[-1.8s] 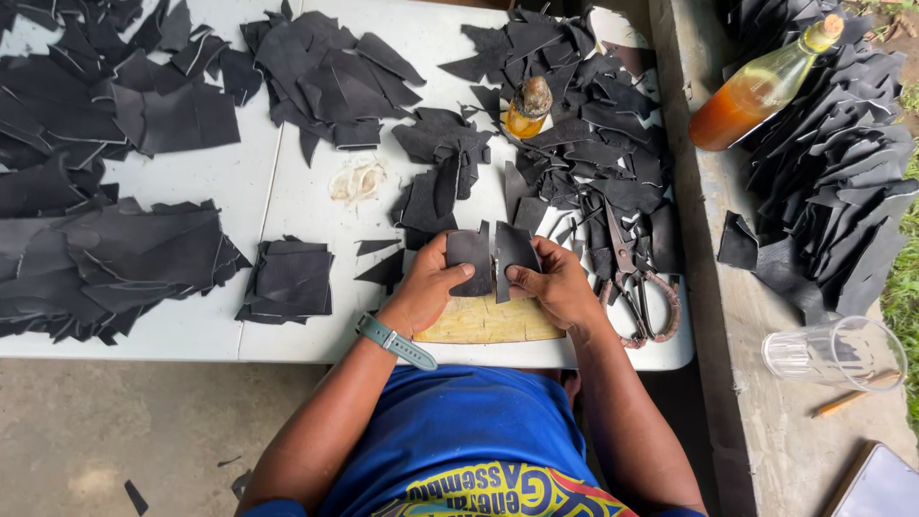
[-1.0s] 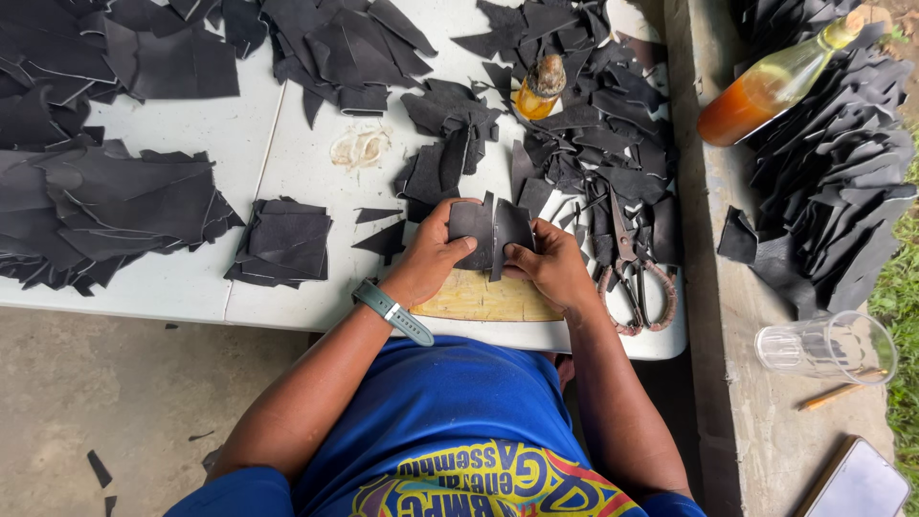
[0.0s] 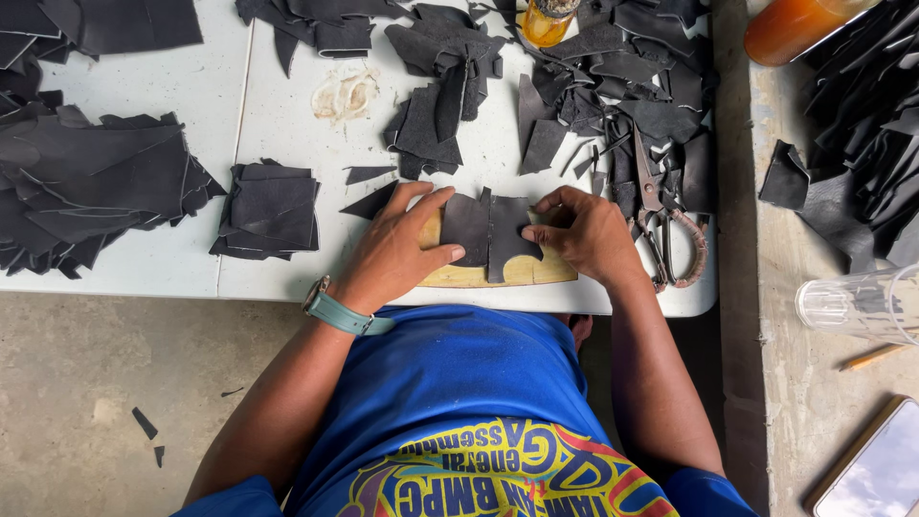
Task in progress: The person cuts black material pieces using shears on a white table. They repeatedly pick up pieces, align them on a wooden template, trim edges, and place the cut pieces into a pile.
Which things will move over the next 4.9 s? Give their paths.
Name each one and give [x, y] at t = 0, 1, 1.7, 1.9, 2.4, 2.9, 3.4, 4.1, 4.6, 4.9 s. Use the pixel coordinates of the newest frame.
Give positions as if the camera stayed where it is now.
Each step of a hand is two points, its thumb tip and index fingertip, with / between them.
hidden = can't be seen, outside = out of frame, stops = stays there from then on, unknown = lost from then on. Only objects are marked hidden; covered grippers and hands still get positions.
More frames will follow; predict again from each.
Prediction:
squarish black leather piece: [464, 228] [472, 225] [482, 218] [481, 218] [482, 222] [480, 222] [487, 224] [479, 225] [482, 226] [488, 219]
notched black leather piece: [511, 231] [523, 223] [534, 227] stops
left hand: [458, 253]/[446, 193] [487, 216]/[491, 191] [494, 202]/[503, 181] [494, 199]/[503, 180] [497, 204]/[504, 185] [493, 203]/[502, 184] [505, 204]/[502, 192] [498, 226]/[503, 207] [501, 224]/[501, 189] [506, 222]/[503, 194]
right hand: [524, 234]/[544, 213] [522, 224]/[523, 201] [528, 202]/[522, 202] [528, 201]/[523, 201] [529, 203]/[523, 202] [527, 206]/[523, 205] [518, 209]/[527, 217] [523, 236]/[522, 222] [518, 232]/[520, 228] [516, 227]/[526, 228]

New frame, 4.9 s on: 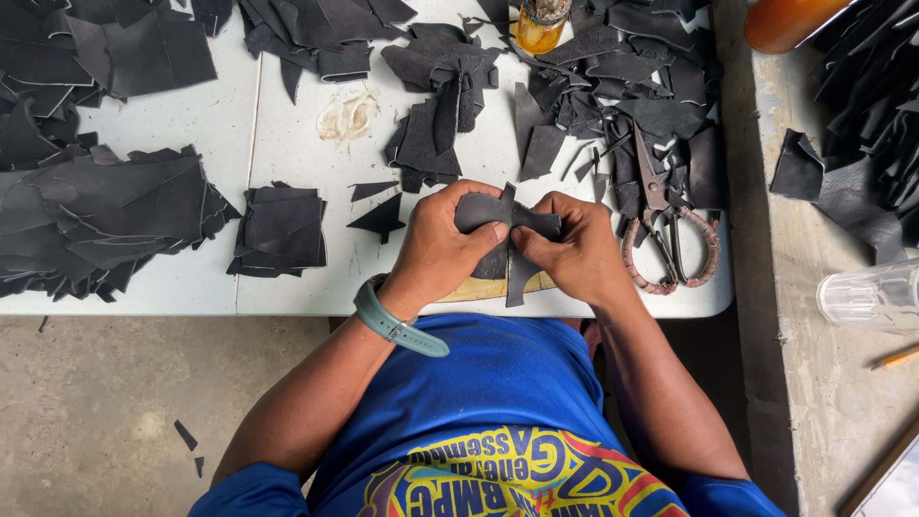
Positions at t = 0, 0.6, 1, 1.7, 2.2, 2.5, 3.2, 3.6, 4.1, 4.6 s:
squarish black leather piece: [485, 227] [490, 194] [494, 195] [496, 197] [494, 207] [495, 205] [477, 236] [481, 236] [481, 229] [482, 227]
notched black leather piece: [533, 236] [555, 205] [554, 204] [552, 202] [560, 212] [558, 211] [523, 235] [524, 229] [524, 221] [523, 217]
left hand: [503, 229]/[499, 202] [502, 231]/[515, 207] [512, 225]/[510, 186] [513, 221]/[505, 184] [515, 255]/[521, 198] [515, 250]/[513, 194] [486, 245]/[483, 216] [490, 270]/[482, 213] [489, 266]/[488, 228] [491, 264]/[492, 238]
right hand: [515, 233]/[525, 234] [545, 231]/[536, 217] [533, 225]/[532, 218] [529, 227]/[528, 220] [544, 246]/[539, 220] [538, 245]/[538, 222] [527, 262]/[544, 209] [505, 296]/[510, 247] [508, 291]/[511, 239] [503, 267]/[501, 220]

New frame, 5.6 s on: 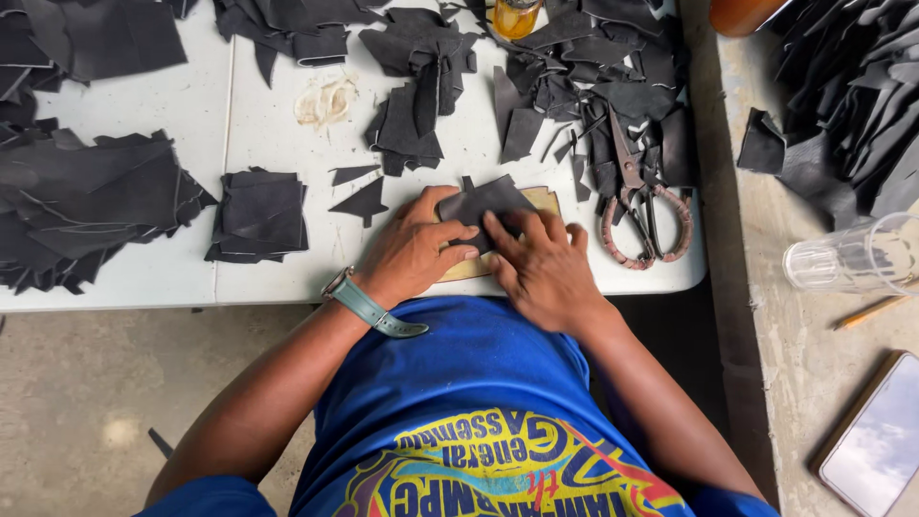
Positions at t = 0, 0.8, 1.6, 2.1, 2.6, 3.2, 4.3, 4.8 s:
squarish black leather piece: [461, 214] [462, 219] [420, 170] [481, 162] [522, 168] [513, 126] [523, 158] [536, 193]
notched black leather piece: [501, 203] [506, 212] [439, 119] [496, 101] [541, 103] [522, 38] [525, 84] [540, 123]
large metal shears with wrapped handles: [635, 188] [635, 188] [638, 198] [693, 212] [632, 179] [566, 207] [579, 203] [595, 205]
left hand: [472, 256]/[470, 233] [469, 256]/[462, 217] [435, 188]/[419, 158] [480, 173]/[485, 130] [522, 177]/[545, 100] [512, 123]/[522, 31] [523, 162]/[536, 75] [538, 196]/[553, 114]
right hand: [493, 259]/[488, 216] [518, 288]/[524, 261] [637, 245]/[672, 211] [617, 246]/[622, 246] [570, 206]/[567, 234] [519, 234]/[530, 236] [527, 225]/[530, 255] [530, 226]/[530, 244]

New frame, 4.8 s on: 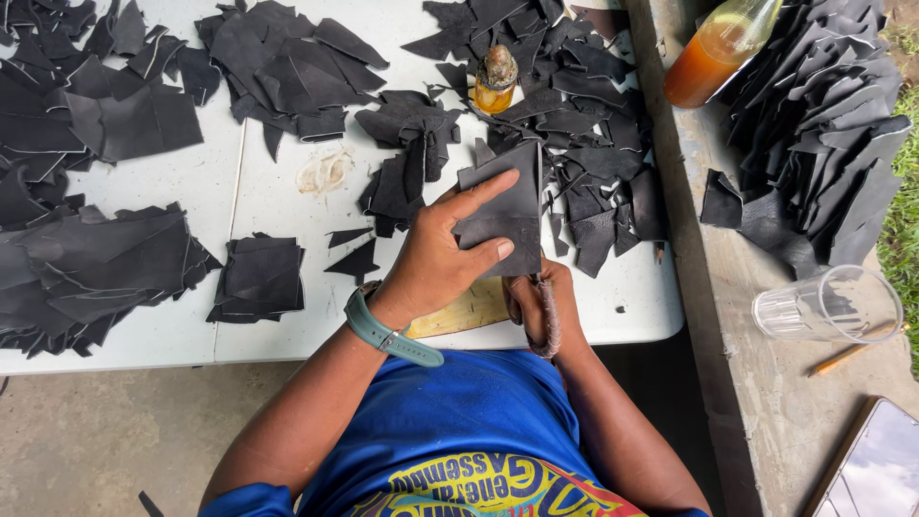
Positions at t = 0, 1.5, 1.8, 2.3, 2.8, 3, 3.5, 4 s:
squarish black leather piece: [503, 241] [249, 293] stops
notched black leather piece: [503, 181] [259, 251] stops
large metal shears with wrapped handles: [540, 251] [600, 245] [600, 245] [600, 245] [600, 245] [600, 245] [620, 238] [613, 256]
yellow wooden template: [467, 302] [478, 285] [467, 286] stops
tapered black leather scrap: hidden [508, 173] [523, 178] [468, 213] [461, 238] [447, 250] [432, 297] [434, 296]
small black leather scrap: hidden hidden [563, 195] [554, 173] [577, 162] hidden hidden hidden
left hand: [506, 244]/[514, 174] [442, 289]/[442, 261] [509, 224]/[499, 198] [457, 225]/[469, 207] [452, 236]/[444, 196] [438, 247]/[436, 219] [424, 282]/[427, 262] [427, 286]/[429, 258]
right hand: [507, 271]/[509, 289] [510, 201]/[523, 168] [563, 205]/[565, 186] [587, 182]/[576, 170] [571, 176]/[593, 145] [621, 161]/[639, 155] [597, 281]/[625, 238] [597, 248]/[583, 208]

